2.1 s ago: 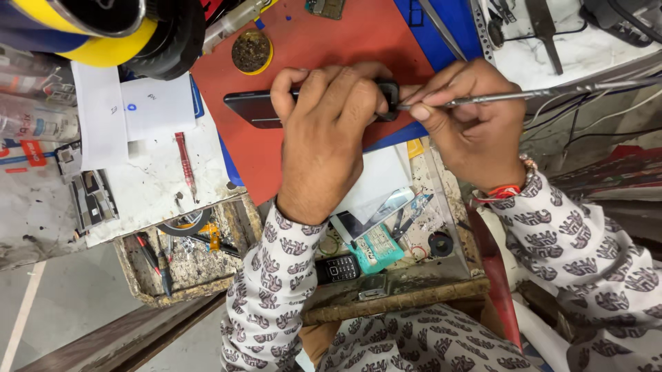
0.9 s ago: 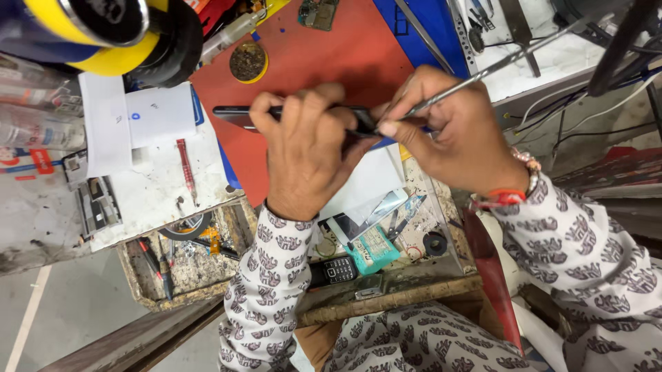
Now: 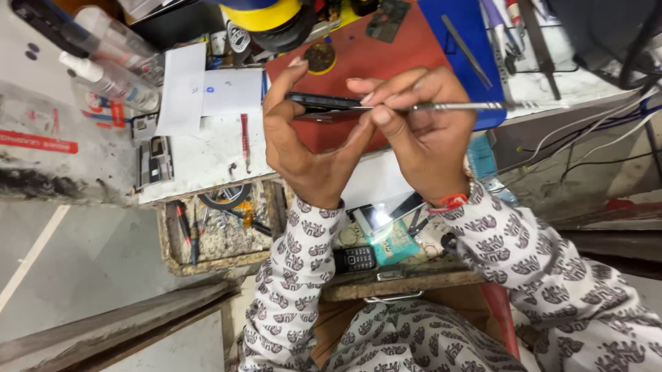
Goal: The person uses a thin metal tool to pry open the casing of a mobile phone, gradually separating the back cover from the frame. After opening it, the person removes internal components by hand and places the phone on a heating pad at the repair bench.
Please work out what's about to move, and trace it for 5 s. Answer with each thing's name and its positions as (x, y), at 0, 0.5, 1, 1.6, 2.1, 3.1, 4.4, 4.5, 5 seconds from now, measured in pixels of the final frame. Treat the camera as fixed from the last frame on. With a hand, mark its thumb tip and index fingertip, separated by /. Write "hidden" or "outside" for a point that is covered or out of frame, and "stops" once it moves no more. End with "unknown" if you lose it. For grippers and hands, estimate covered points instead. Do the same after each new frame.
black smartphone body: (325, 102) (334, 88) (366, 68) (368, 84) (369, 83) (358, 94) (346, 84) stops
grey phone back cover: (325, 117) (341, 116) (376, 100) (362, 107) (363, 105) (365, 114) (348, 110) (348, 109) (345, 118)
thin metal pry tool: (434, 106) (456, 42) outside (465, 10) outside (542, 73) (515, 63) (514, 64) (503, 76)
left hand: (375, 107)/(305, 100) (377, 97)/(336, 90) (395, 97)/(363, 75) (389, 89)/(360, 72) (391, 89)/(360, 78) (338, 108)/(347, 95) (345, 121)/(341, 127) (344, 121)/(339, 128) (341, 146)/(334, 145)
right hand: (373, 109)/(390, 103) (373, 91)/(390, 85) (386, 69)/(401, 52) (390, 69)/(404, 55) (396, 66)/(408, 52) (402, 88)/(421, 83) (398, 90)/(415, 85) (399, 90)/(415, 88) (397, 102)/(412, 97)

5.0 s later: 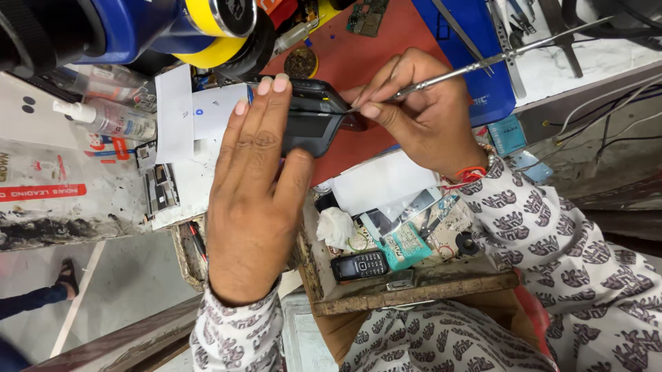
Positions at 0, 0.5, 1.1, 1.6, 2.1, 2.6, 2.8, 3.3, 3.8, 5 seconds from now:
black smartphone body: (300, 94) (296, 99) (294, 106) (296, 107) stops
grey phone back cover: (303, 131) (300, 139) (298, 150) (299, 151) stops
thin metal pry tool: (486, 63) (474, 68) (469, 72) (471, 79) (445, 104) (455, 70) (427, 64) (453, 95) (434, 82) (421, 111)
left hand: (303, 160)/(293, 161) (297, 166)/(288, 168) (300, 181)/(287, 186) (291, 186)/(287, 190) (292, 187)/(287, 194) (301, 196)/(288, 199) (296, 197)/(286, 200) (295, 190)/(285, 197) (292, 194)/(284, 196) (288, 194)/(276, 194)
right hand: (367, 104)/(384, 96) (364, 113)/(378, 107) (371, 113)/(385, 107) (373, 118)/(384, 112) (372, 123)/(384, 119) (365, 120)/(375, 115) (364, 119)/(375, 112) (370, 124)/(378, 121) (367, 121)/(375, 116) (365, 126)/(375, 123)

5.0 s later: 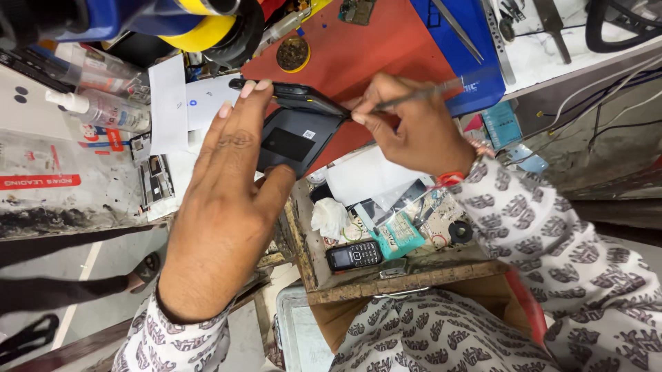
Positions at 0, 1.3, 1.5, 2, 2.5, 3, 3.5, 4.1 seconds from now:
black smartphone body: (290, 95) (292, 96) (291, 91) (331, 112) (289, 86) (330, 81) (305, 105) (276, 130)
grey phone back cover: (291, 141) (292, 140) (291, 136) (338, 144) (302, 114) (320, 116) (337, 118) (281, 101)
thin metal pry tool: (414, 96) (408, 100) (407, 92) (475, 53) (408, 22) (413, 39) stops
left hand: (281, 180)/(269, 179) (280, 179)/(271, 174) (281, 177)/(268, 176) (327, 175)/(334, 151) (294, 150)/(293, 140) (342, 144)/(333, 116) (340, 158)/(314, 48) (315, 123)/(264, 110)
right hand: (359, 114)/(368, 111) (364, 119)/(371, 113) (365, 115)/(370, 111) (417, 84)/(428, 71) (427, 65)/(425, 23) (362, 122)/(342, 107) (353, 103)/(337, 104) (333, 143)/(319, 116)

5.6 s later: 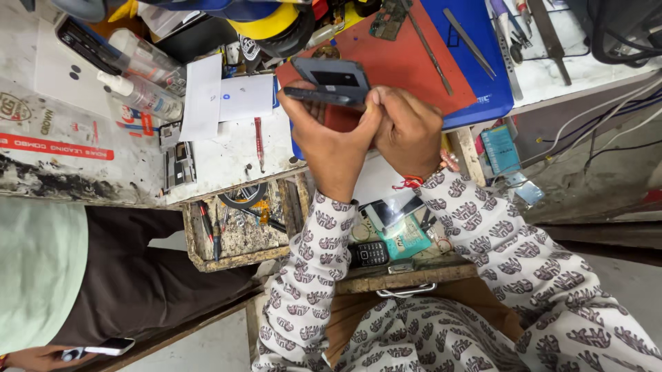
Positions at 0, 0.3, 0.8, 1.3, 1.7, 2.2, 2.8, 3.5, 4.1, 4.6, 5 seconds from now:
black smartphone body: (323, 98) (319, 104) (317, 104) (319, 98) (321, 103) (319, 102) (320, 103) (323, 108) (323, 115) (322, 108) (303, 121)
grey phone back cover: (333, 77) (328, 80) (329, 82) (328, 78) (334, 80) (332, 77) (331, 79) (337, 79) (341, 78) (335, 76) (304, 91)
left hand: (375, 96)/(315, 81) (370, 99)/(313, 87) (371, 99)/(312, 86) (369, 100)/(290, 72) (372, 99)/(311, 83) (368, 100)/(312, 84) (371, 100)/(306, 79) (374, 102)/(313, 92) (374, 109)/(313, 92) (377, 105)/(310, 89) (346, 109)/(307, 99)
right hand: (378, 95)/(376, 91) (372, 109)/(365, 97) (373, 105)/(367, 102) (376, 100)/(374, 93) (375, 98)/(377, 87) (370, 110)/(359, 103) (382, 112)/(376, 96) (372, 105)/(377, 90) (378, 102)/(376, 90) (375, 104)/(374, 92) (367, 128)/(358, 109)

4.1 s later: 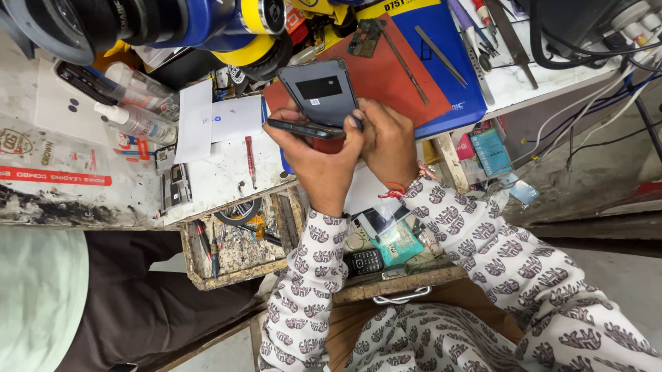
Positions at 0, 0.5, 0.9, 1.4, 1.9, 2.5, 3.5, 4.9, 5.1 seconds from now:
black smartphone body: (306, 129) (305, 122) (289, 136) (292, 134) (297, 136) (297, 136) (295, 147) (302, 159) (302, 160)
grey phone back cover: (321, 93) (315, 91) (287, 108) (294, 106) (298, 110) (301, 110) (293, 121) (313, 112) (318, 104)
left hand: (354, 120)/(294, 108) (357, 116)/(292, 105) (329, 121)/(291, 115) (339, 126)/(299, 115) (344, 126)/(301, 116) (341, 132)/(301, 117) (334, 144)/(289, 109) (353, 151)/(304, 132) (354, 149)/(303, 132)
right hand: (359, 112)/(356, 101) (356, 115)/(354, 103) (350, 138)/(340, 121) (353, 139)/(342, 128) (364, 127)/(355, 117) (364, 122)/(357, 114) (350, 151)/(341, 128) (337, 126)/(340, 122) (337, 124)/(338, 119)

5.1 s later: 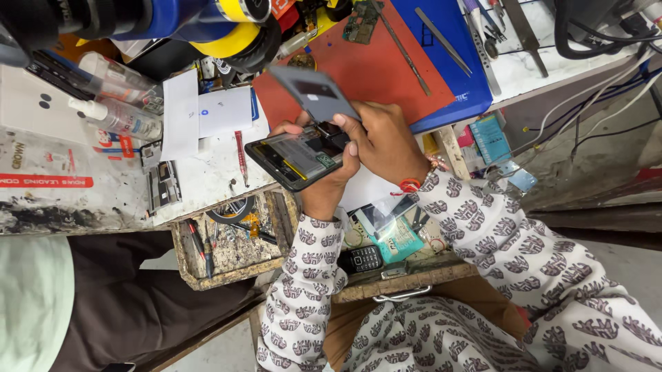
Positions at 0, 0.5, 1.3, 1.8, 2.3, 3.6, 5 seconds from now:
black smartphone body: (300, 156) (303, 159) (308, 166) (290, 163) (293, 156) (300, 163) (339, 179)
grey phone back cover: (317, 96) (334, 73) (375, 55) (324, 73) (332, 61) (391, 55) (354, 11)
left hand: (355, 144)/(300, 126) (360, 142)/(313, 108) (358, 151)/(305, 139) (330, 148)/(287, 136) (322, 154)/(291, 130) (336, 152)/(295, 132) (383, 165)/(333, 142)
right hand: (337, 118)/(337, 112) (345, 102)/(340, 102) (363, 90)/(353, 88) (347, 132)/(352, 124) (361, 117)/(373, 123) (401, 103)/(401, 88) (386, 41)/(377, 21)

